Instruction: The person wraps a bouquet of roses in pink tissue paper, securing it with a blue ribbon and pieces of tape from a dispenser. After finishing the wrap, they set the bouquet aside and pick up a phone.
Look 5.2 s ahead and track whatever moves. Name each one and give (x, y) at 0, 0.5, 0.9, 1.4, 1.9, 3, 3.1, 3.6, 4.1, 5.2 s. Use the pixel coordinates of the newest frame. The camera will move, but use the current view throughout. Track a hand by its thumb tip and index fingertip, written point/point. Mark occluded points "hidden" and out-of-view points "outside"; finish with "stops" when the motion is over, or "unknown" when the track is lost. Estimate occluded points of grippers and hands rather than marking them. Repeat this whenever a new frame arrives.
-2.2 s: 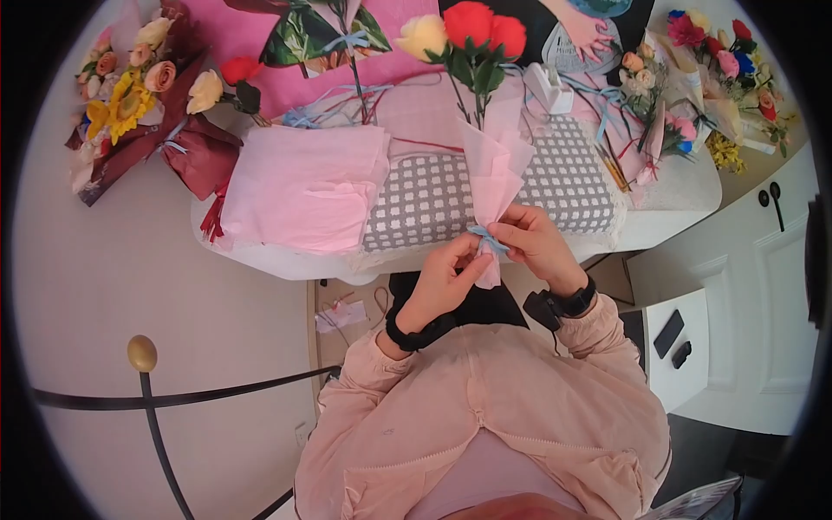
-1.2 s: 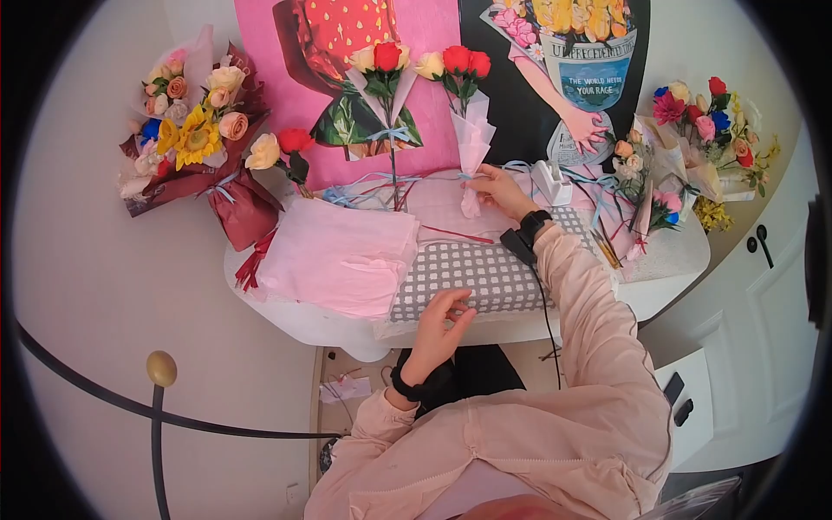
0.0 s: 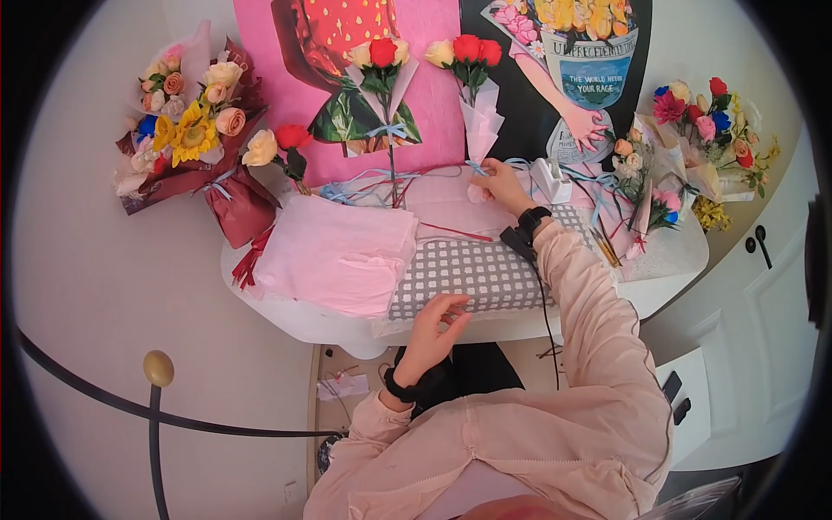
notched pink tissue sheet: (338, 257) (338, 257) (338, 257) (338, 257) (338, 257) (338, 257) (338, 257) (338, 257) (336, 255) (479, 300)
left hand: (467, 317)/(468, 300) (466, 318)/(468, 301) (467, 318)/(469, 302) (465, 318)/(468, 302) (465, 318)/(466, 302) (469, 320)/(470, 306) (470, 320)/(471, 305) (451, 318)/(450, 316) (378, 305)/(372, 290) (326, 292)/(326, 289)
right hand: (472, 179)/(473, 172) (477, 178)/(478, 180) (479, 179)/(480, 178) (475, 179)/(475, 183) (475, 178)/(476, 183) (474, 180)/(474, 180) (473, 182)/(473, 177) (582, 196)/(575, 184) (545, 312)/(537, 297) (541, 331)/(538, 332)

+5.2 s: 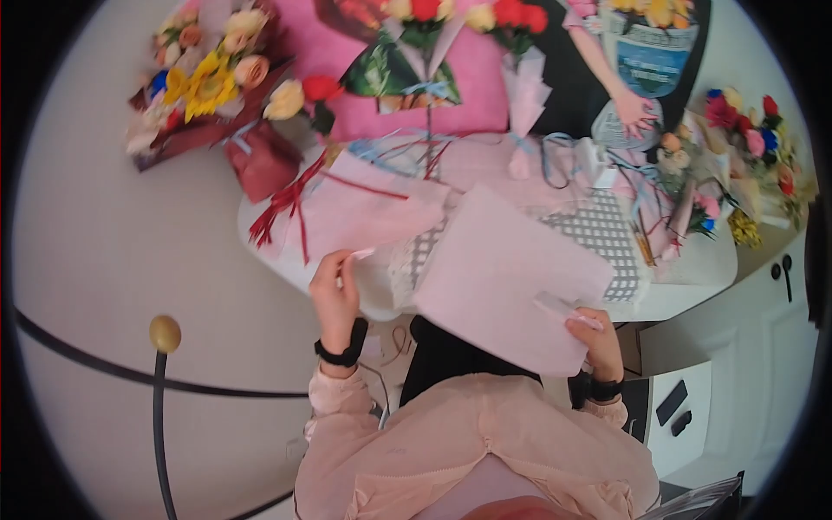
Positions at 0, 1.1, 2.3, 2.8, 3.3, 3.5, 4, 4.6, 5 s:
notched pink tissue sheet: (510, 279) (534, 287) (528, 288) (496, 283) (519, 315) (532, 294) (489, 274) (539, 266) (529, 250)
glossy pink wrapping sheet: (364, 211) (411, 214) (397, 217) (338, 214) (479, 213) (452, 230) (410, 223) (419, 209) (390, 213)
left hand: (348, 259)/(348, 255) (396, 266)/(391, 273) (309, 257)/(312, 256) (258, 225)/(254, 213) (466, 295)/(474, 283) (462, 314)/(477, 291) (354, 268)/(368, 239) (398, 285)/(411, 252) (533, 322)/(541, 304)
right hand: (571, 323)/(567, 324) (589, 331)/(589, 332) (581, 320)/(586, 306) (560, 311)/(562, 302) (543, 302)/(538, 307) (545, 299)/(537, 297) (553, 303)/(547, 300) (602, 301)/(597, 304) (590, 294)/(578, 295)

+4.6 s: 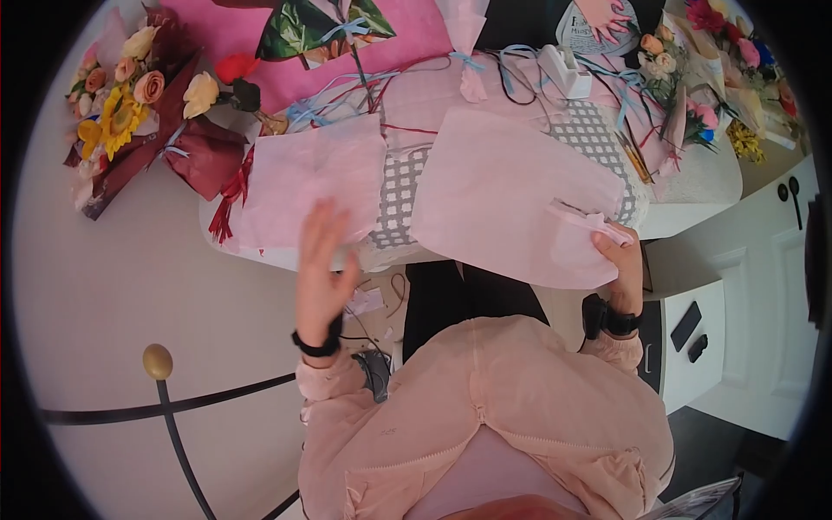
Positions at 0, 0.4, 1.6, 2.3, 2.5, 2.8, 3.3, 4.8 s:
notched pink tissue sheet: (514, 198) (498, 182) (471, 221) (472, 176) (472, 186) (495, 184) (497, 192) (470, 221)
glossy pink wrapping sheet: (315, 179) (291, 188) stops
left hand: (349, 254)/(353, 215) (511, 269)/(516, 249) (344, 187)/(360, 189) (411, 241)/(405, 222) (408, 240)/(401, 221) (495, 287)/(482, 260) (490, 282)/(497, 263) (311, 284)/(302, 267)
right hand: (593, 233)/(588, 235) (577, 227)/(565, 227) (578, 204)/(572, 169) (545, 186)/(529, 184) (550, 222)/(535, 216) (547, 231)/(536, 226) (551, 248)/(530, 248) (601, 261)/(593, 251)

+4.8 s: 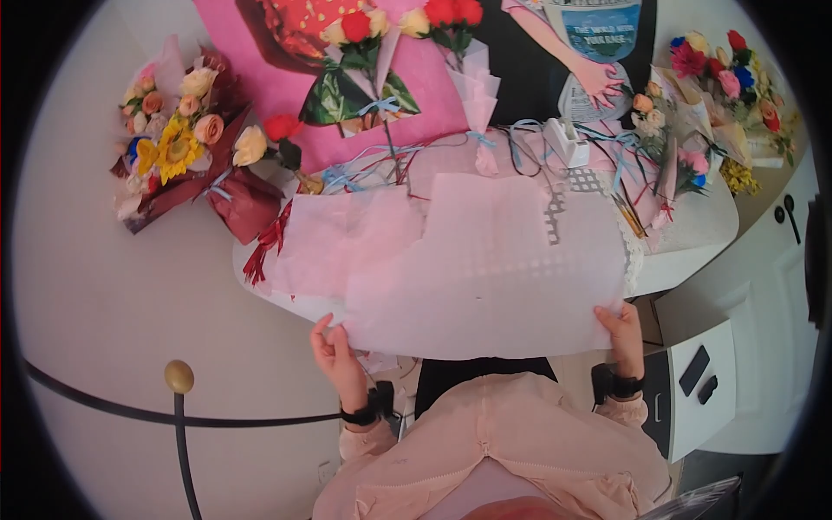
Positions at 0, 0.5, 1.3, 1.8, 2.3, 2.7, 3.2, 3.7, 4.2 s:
notched pink tissue sheet: (481, 279) (504, 248) (495, 298) (490, 300) (485, 283) (478, 271) (469, 258) stops
left hand: (340, 327)/(332, 312) (360, 306)/(360, 288) (349, 303)/(382, 299) (350, 304)/(374, 293) (342, 312)/(343, 303) (346, 280)/(351, 272) (347, 279)/(323, 245) (368, 329)/(356, 290) (371, 335)/(360, 301)
right hand: (598, 311)/(592, 304) (622, 299)/(618, 294) (609, 314)/(605, 308) (610, 311)/(602, 303) (623, 303)/(616, 296) (602, 291)/(593, 286) (597, 284)/(589, 279) (595, 281)/(588, 275) (599, 284)/(592, 281)

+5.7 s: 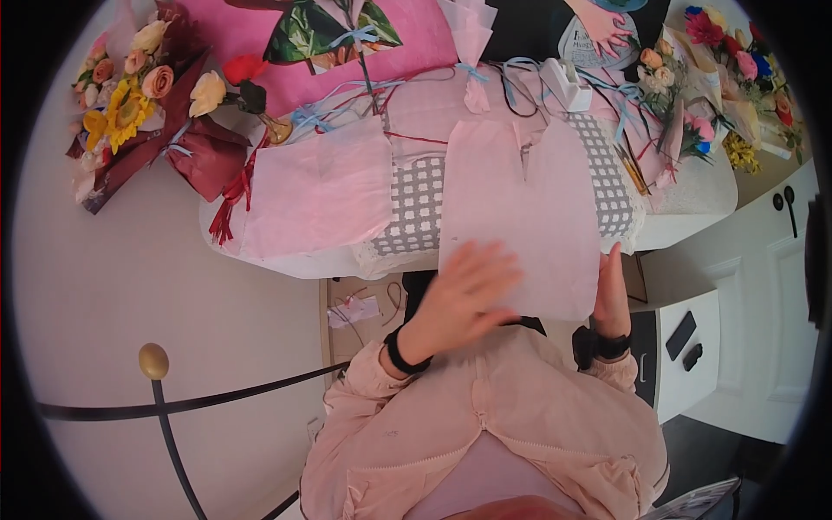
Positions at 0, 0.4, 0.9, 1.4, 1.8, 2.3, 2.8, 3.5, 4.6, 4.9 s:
rose bouquet wrapped in pink paper: (468, 29) (468, 29) (468, 29) (468, 29) (468, 29) (468, 29) (468, 29) (464, 11) outside outside
notched pink tissue sheet: (523, 218) (507, 224) (498, 220) (481, 226) (407, 241) (427, 144) (208, 239) (197, 125) hidden hidden
glossy pink wrapping sheet: (320, 188) (320, 188) (320, 188) (331, 174) (488, 218) (471, 234) (337, 204) (306, 184) (330, 191) (339, 168)
left hand: (505, 302)/(516, 263) (452, 275)/(454, 261) (356, 246)/(353, 228) (310, 246)/(309, 233) (432, 305)/(449, 309) (387, 279)/(388, 259) (282, 250)/(280, 234) (294, 245)/(273, 228) (377, 278)/(371, 251) (501, 147)/(495, 132)
right hand: (605, 245)/(572, 238) (561, 263)/(550, 256) (565, 256)/(553, 246) (547, 260)/(535, 251) (547, 256)/(540, 228) (534, 253)/(520, 245) (497, 242)/(481, 225) (473, 62)/(478, 54) (508, 11)/(513, 19) (574, 11)/(574, 22)

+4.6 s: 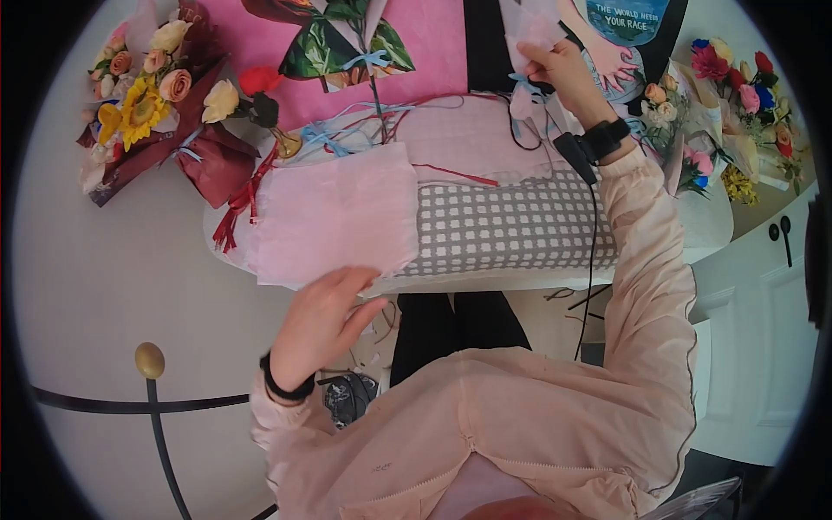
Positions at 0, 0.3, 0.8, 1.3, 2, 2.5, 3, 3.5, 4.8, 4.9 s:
rose bouquet wrapped in pink paper: (536, 29) (602, 34) (651, 59) (656, 63) (643, 54) (621, 42) (635, 55) (628, 52) (497, 33) (502, 33)
glossy pink wrapping sheet: (338, 214) (348, 193) stops
pale pink tissue sheet: (465, 143) (465, 143) (476, 132) (515, 156) (490, 178) (493, 194) (498, 191) (507, 162) (504, 154) (504, 154)
left hand: (379, 302)/(374, 276) (503, 180)/(499, 166) (514, 158)/(515, 150) (509, 112)/(508, 118) (513, 246)/(531, 208) (469, 156)/(465, 149) (472, 132)/(465, 126) (484, 107)/(482, 100) (506, 336)/(544, 290) (500, 342)/(533, 297)
right hand: (520, 46)/(524, 54) (584, 49)/(583, 60) (631, 75)/(626, 81) (637, 77)/(630, 81) (623, 74)/(615, 72) (603, 62)/(598, 64) (618, 75)/(614, 78) (611, 68)/(610, 80) (500, 77)/(506, 68) (526, 83)/(526, 73)

